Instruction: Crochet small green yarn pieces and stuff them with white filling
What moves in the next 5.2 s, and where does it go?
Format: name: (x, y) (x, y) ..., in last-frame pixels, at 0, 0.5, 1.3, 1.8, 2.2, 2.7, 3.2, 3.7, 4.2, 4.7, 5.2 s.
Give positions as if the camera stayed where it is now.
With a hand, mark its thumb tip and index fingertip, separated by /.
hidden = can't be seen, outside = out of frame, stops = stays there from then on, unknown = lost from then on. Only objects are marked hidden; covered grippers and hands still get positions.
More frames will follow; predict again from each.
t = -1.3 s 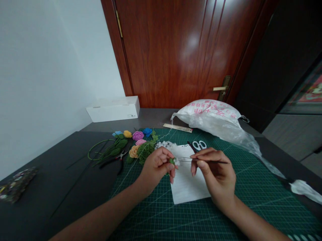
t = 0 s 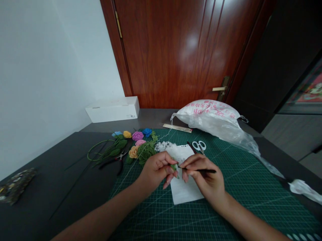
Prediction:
small green crocheted piece: (174, 167) (172, 163) (174, 165) (173, 169) (171, 158) (173, 163) (172, 168) (171, 160) (174, 164) (175, 169) (173, 162)
black tweezers: (198, 170) (201, 165) (201, 166) (198, 171) (204, 156) (199, 159) (194, 167) (199, 158) (198, 156) (194, 167) (201, 157)
left hand: (178, 169)/(174, 166) (176, 165)/(175, 162) (177, 167)/(176, 164) (179, 170)/(175, 168) (174, 161)/(171, 157) (175, 168)/(173, 162) (175, 169)/(173, 167) (174, 162)/(171, 159) (175, 166)/(174, 162) (177, 171)/(173, 167) (176, 162)/(173, 160)
right hand: (189, 170)/(189, 174) (195, 165)/(194, 166) (194, 165)/(194, 166) (188, 170)/(188, 173) (201, 156)/(202, 157) (193, 158)/(196, 160) (185, 165)/(186, 169) (195, 158)/(195, 159) (192, 154)/(195, 158) (184, 165)/(184, 169) (197, 156)/(197, 157)

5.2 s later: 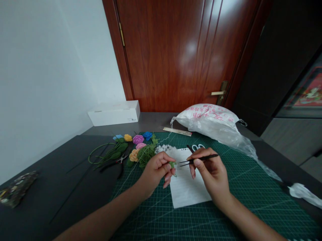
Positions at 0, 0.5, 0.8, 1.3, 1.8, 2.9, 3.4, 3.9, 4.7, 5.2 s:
small green crocheted piece: (173, 165) (174, 167) (175, 169) (175, 170) (173, 166) (174, 166) (174, 168) (176, 174) (175, 168) (176, 169)
black tweezers: (199, 159) (198, 163) (196, 161) (194, 161) (198, 162) (202, 160) (198, 164) (194, 172) (198, 162) (194, 161)
left hand: (176, 165)/(173, 163) (178, 167)/(176, 165) (179, 170)/(176, 167) (179, 170)/(176, 168) (177, 165)/(175, 165) (178, 165)/(175, 164) (178, 167)/(176, 166) (179, 173)/(175, 172) (178, 171)/(175, 166) (178, 170)/(173, 167)
right hand: (196, 158)/(196, 160) (192, 163)/(192, 165) (190, 161)/(192, 164) (188, 164)/(187, 165) (193, 163)/(192, 163) (197, 160)/(196, 161) (192, 164)/(192, 166) (186, 170)/(184, 174) (191, 161)/(192, 164) (192, 160)/(193, 163)

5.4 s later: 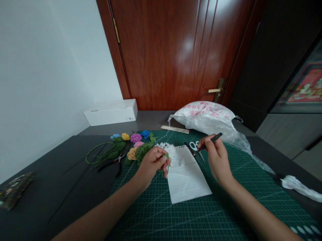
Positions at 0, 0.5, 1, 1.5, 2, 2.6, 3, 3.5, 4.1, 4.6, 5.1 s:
small green crocheted piece: (167, 156) (168, 159) (173, 164) (172, 166) (171, 165) (172, 166) (173, 167) (173, 172) (169, 164) (172, 167) (173, 173)
black tweezers: (209, 142) (186, 159) (188, 159) (191, 155) (192, 154) (194, 156) (193, 155) (188, 158) (194, 154) (194, 157) (188, 158)
tuft of white filling: hidden (178, 156) (176, 162) (175, 165) (174, 163) (176, 164) (176, 164) (176, 169) (173, 162) (174, 164) hidden
left hand: (170, 157)/(166, 156) (173, 163)/(167, 157) (179, 170)/(173, 160) (179, 171)/(173, 165) (178, 169)/(171, 163) (179, 171)/(172, 164) (179, 172)/(172, 163) (178, 177)/(172, 169) (174, 169)/(168, 163) (176, 171)/(169, 165) (178, 177)/(171, 170)
right hand: (204, 139)/(201, 145) (181, 162)/(181, 164) (175, 160)/(179, 162) (183, 153)/(182, 157) (187, 155)/(189, 153) (187, 155)/(189, 157) (187, 154)/(190, 157) (181, 159)/(184, 162) (191, 153)/(189, 155) (188, 157)/(187, 159) (182, 159)/(184, 163)

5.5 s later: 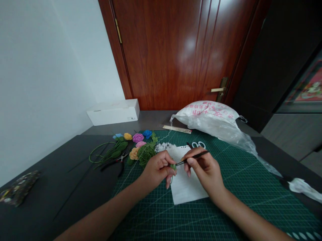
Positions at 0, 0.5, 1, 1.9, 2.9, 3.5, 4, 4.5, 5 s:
black tweezers: (193, 158) (194, 163) (194, 163) (190, 162) (190, 157) (189, 162) (200, 148) (195, 155) (193, 156)
right hand: (187, 159)/(186, 161) (188, 163)/(186, 165) (189, 164)/(186, 164) (183, 164)/(182, 167) (178, 163)/(179, 164) (179, 165)/(179, 169) (197, 147)/(187, 155) (188, 156)/(188, 155) (185, 157)/(189, 160)

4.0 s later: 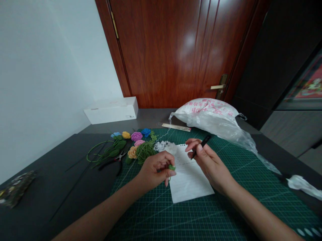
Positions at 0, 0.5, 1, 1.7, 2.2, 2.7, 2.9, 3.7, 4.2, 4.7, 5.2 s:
black tweezers: (200, 147) (194, 154) (193, 155) (189, 159) (197, 155) (196, 162) (195, 162) (192, 175) (197, 155) (199, 157) (193, 173)
left hand: (179, 174)/(173, 168) (178, 171)/(172, 166) (176, 173)/(172, 168) (174, 178)/(173, 170) (175, 168)/(169, 161) (175, 167)/(168, 160) (175, 168)/(168, 161) (171, 174)/(171, 172) (176, 166)/(169, 162) (179, 166)/(174, 161) (174, 175)/(173, 168)
right hand: (197, 146)/(186, 153) (187, 155)/(187, 153) (185, 156)/(188, 159) (178, 163)/(183, 167) (188, 156)/(187, 158) (186, 163)/(186, 164) (185, 161)/(185, 164) (177, 172)/(177, 179) (190, 156)/(190, 156) (189, 156)/(190, 160) (178, 171)/(178, 178)

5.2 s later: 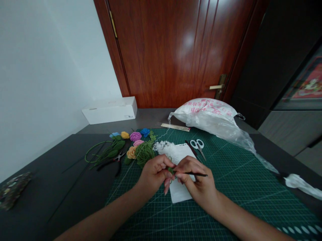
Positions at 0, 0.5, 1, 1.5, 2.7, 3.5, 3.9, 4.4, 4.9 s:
small green crocheted piece: (172, 171) (170, 163) (172, 166) (171, 164) (172, 167) (171, 165) (171, 172) (171, 162) (173, 167)
black tweezers: (192, 173) (197, 158) (194, 160) (194, 157) (192, 165) (194, 161) (190, 174) (198, 161) (195, 168)
left hand: (173, 175)/(172, 169) (174, 165)/(171, 161) (176, 168)/(174, 164) (175, 166)/(173, 163) (176, 169)/(173, 166) (174, 171)/(171, 162) (171, 174)/(171, 171) (174, 164)/(173, 160) (176, 165)/(175, 165)
right hand: (177, 172)/(177, 178) (190, 158)/(190, 159) (184, 160)/(185, 164) (186, 159)/(185, 161) (179, 168)/(179, 170) (185, 160)/(186, 165) (176, 172)/(176, 178) (188, 160)/(187, 163) (182, 167)/(181, 173)

